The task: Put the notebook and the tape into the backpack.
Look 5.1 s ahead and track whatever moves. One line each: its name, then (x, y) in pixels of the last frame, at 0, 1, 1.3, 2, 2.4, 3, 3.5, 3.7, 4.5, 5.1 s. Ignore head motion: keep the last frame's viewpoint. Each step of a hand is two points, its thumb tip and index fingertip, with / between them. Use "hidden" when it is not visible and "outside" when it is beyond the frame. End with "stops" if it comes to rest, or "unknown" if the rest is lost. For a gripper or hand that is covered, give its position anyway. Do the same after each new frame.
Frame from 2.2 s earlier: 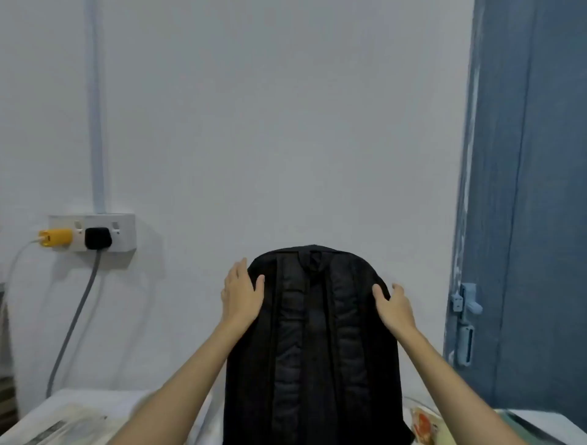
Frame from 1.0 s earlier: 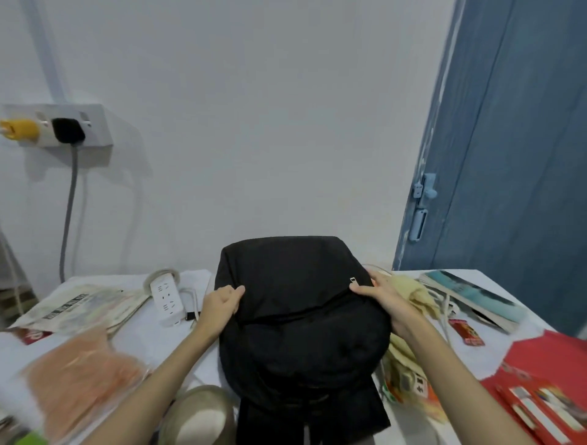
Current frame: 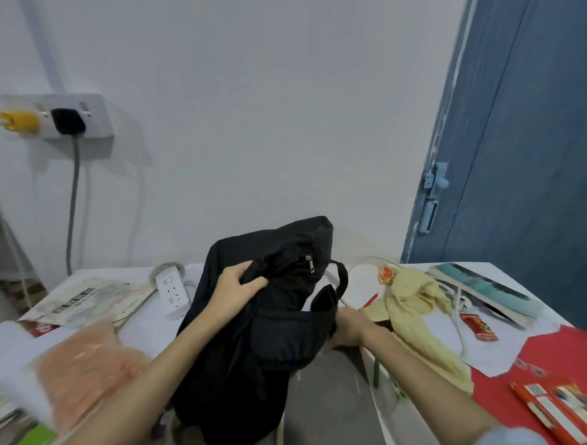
black backpack: (257, 321) (296, 325) (298, 324) (284, 318) (302, 320) (305, 334) (310, 334) (309, 325) (309, 325) (310, 302)
grey notebook: (332, 399) (515, 263) (448, 271) (378, 338) (333, 303) (317, 307) stops
wide roll of clear tape: (203, 415) (203, 415) (203, 415) (203, 415) (203, 415) (203, 415) (203, 415) (202, 443) (279, 298) (272, 278)
left hand: (270, 280)/(263, 284) (370, 334)/(361, 346) (299, 407)/(303, 379) (256, 225)/(257, 226) (270, 215)/(271, 215) (269, 250)/(269, 252) (241, 329)/(215, 339) (228, 431)/(209, 411) (273, 294)/(284, 286) (278, 286)/(276, 280)
right hand: (315, 348)/(321, 325) (567, 264)/(582, 260) (494, 283)/(508, 273) (420, 315)/(413, 304) (337, 310)/(343, 294) (361, 314)/(352, 310) (308, 307)/(312, 258) (300, 257)/(315, 236) (307, 239)/(322, 223) (316, 242)/(330, 216)

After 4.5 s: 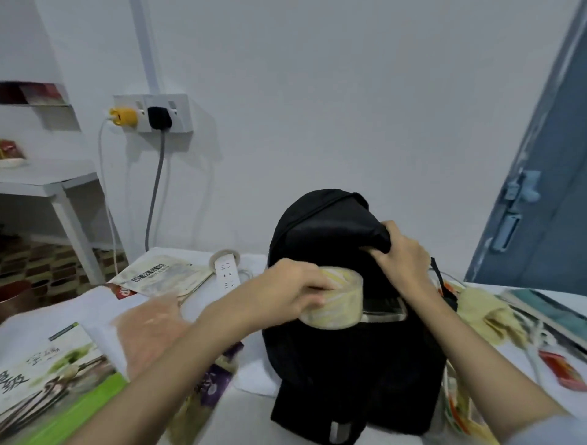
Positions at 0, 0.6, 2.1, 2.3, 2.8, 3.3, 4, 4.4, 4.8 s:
black backpack: (356, 330) (359, 308) (344, 327) (345, 328) (350, 334) stops
wide roll of clear tape: (332, 297) (323, 277) hidden hidden hidden hidden hidden hidden hidden
yellow-orange snack packet: hidden hidden (486, 418) (526, 388) (336, 335) hidden hidden hidden hidden
purple and gold snack packet: (202, 399) (202, 399) (202, 399) (202, 399) hidden hidden (196, 401) (261, 283) (362, 353)
left hand: (326, 292)/(337, 287) (328, 285)/(326, 279) (351, 343)/(367, 346) (339, 344)/(341, 335) (328, 275)/(326, 274) (325, 297)/(319, 291) (218, 378)/(214, 352) (255, 266)/(253, 260) (352, 361)/(355, 339)
right hand: (363, 242)/(380, 227) (372, 246)/(390, 220) (466, 436)/(464, 392) (499, 381)/(514, 372) (347, 338)/(335, 342) (362, 326)/(363, 321) (353, 326)/(360, 319) (353, 293)/(358, 295) (357, 286)/(360, 288)

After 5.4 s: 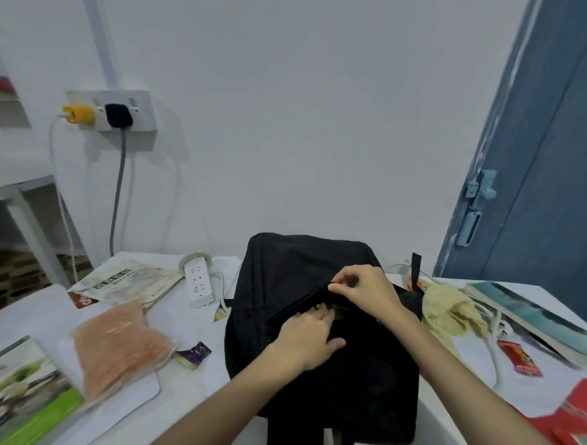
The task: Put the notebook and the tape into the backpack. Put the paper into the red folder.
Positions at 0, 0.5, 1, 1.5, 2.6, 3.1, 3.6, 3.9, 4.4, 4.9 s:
black backpack: (323, 335) (336, 322) stops
clear bag with pink-orange contents: (119, 347) (131, 344) (129, 354) (133, 353) hidden hidden hidden hidden hidden hidden
red plastic folder: (561, 422) hidden hidden hidden outside outside outside outside outside outside
orange colored-pencil box: hidden hidden hidden hidden outside outside outside outside (558, 393) (558, 393)
left hand: (342, 333)/(330, 304) (112, 335)/(86, 345) (139, 353)/(91, 353) (114, 335)/(112, 327) outside outside/(586, 400) outside/(578, 395) outside outside (487, 383)/(470, 362)
right hand: (327, 286)/(332, 288) (305, 328)/(306, 331) (254, 330)/(256, 336) (246, 307)/(243, 307) outside outside outside outside outside outside

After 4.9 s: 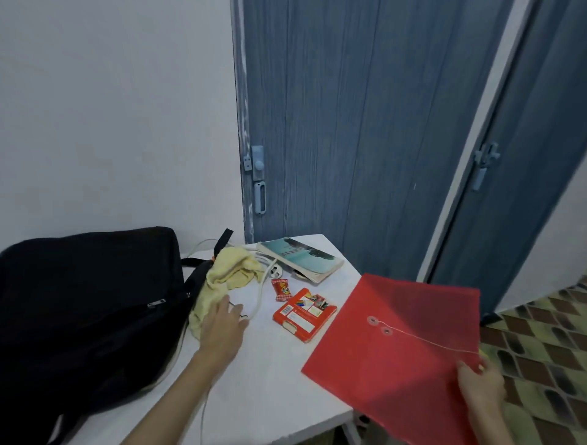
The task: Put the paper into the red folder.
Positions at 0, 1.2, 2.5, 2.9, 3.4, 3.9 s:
red plastic folder: (408, 353) (348, 291) (363, 255) stops
teal paperback book: (301, 258) (299, 253) (304, 214) (298, 240) (301, 216) (296, 244)
white paper sheets: (316, 289) (316, 289) (314, 264) (319, 268) (325, 246) (345, 241)
left hand: (247, 316)/(242, 304) (304, 267)/(307, 254) (291, 233)/(296, 220) (294, 288)/(298, 259) (282, 263)/(293, 227) (281, 293)/(300, 257)
right hand: (461, 366)/(471, 362) (361, 304)/(363, 306) (319, 256)/(323, 256) (316, 271)/(324, 270) (339, 254)/(340, 254) (359, 248)/(361, 247)

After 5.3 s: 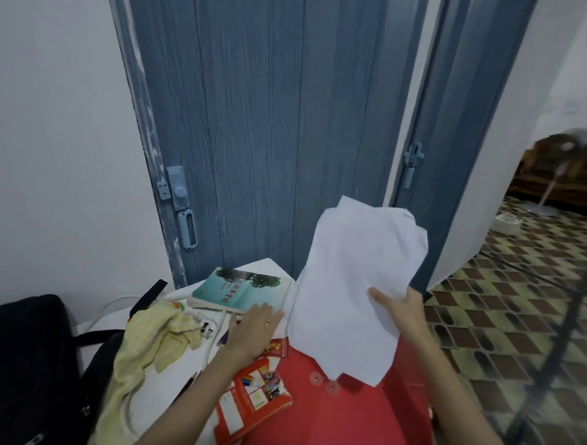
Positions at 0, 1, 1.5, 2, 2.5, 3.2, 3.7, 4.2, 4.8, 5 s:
red plastic folder: (344, 408) (344, 408) (344, 414) outside outside outside outside outside outside outside
white paper sheets: (356, 286) (368, 296) (389, 299) (414, 375) (378, 323) (384, 272) (312, 286) (266, 317) (297, 351) (303, 369)
left hand: (282, 311)/(270, 302) (335, 287)/(327, 279) (299, 388)/(292, 372) (268, 397)/(280, 388) (359, 417)/(304, 384) (310, 348)/(296, 364) (235, 388)/(232, 380) outside/(241, 442) (265, 403)/(255, 400) (266, 408)/(250, 411)
right hand: (370, 289)/(376, 282) (392, 304)/(402, 291) (414, 296)/(417, 299) (425, 367)/(410, 352) (399, 314)/(394, 307) (411, 270)/(403, 263) (342, 261)/(341, 267) (289, 280)/(285, 283) (295, 331)/(298, 320) (300, 352)/(305, 342)

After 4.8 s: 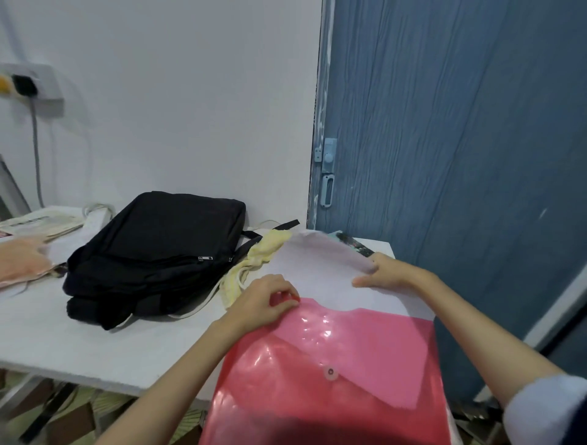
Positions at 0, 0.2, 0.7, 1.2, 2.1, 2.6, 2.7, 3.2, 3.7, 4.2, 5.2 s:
black backpack: (158, 254) (158, 254) (158, 254) (158, 254) (158, 254) (158, 254) (158, 254) (158, 254) (143, 246) (176, 225) (191, 217)
red plastic folder: (330, 376) (328, 381) (336, 386) (342, 389) (336, 381) (267, 359) (247, 362) (17, 378) outside outside (3, 266)
white paper sheets: (349, 298) (347, 313) (344, 347) (340, 373) (335, 391) (270, 368) (250, 369) (29, 390) outside outside outside
left hand: (300, 300)/(299, 300) (301, 307)/(294, 306) (304, 309)/(302, 309) (309, 313)/(304, 313) (299, 314)/(289, 309) (213, 299)/(173, 264) (181, 300)/(145, 283) outside outside outside (99, 216)/(97, 223)
right hand: (354, 283)/(361, 277) (351, 301)/(358, 297) (346, 310)/(344, 313) (350, 316)/(348, 312) (363, 344)/(376, 332) (300, 309)/(278, 299) (273, 311)/(252, 307) (14, 268)/(22, 289) (65, 311)/(107, 263) (156, 202)/(168, 195) (166, 186)/(179, 179)

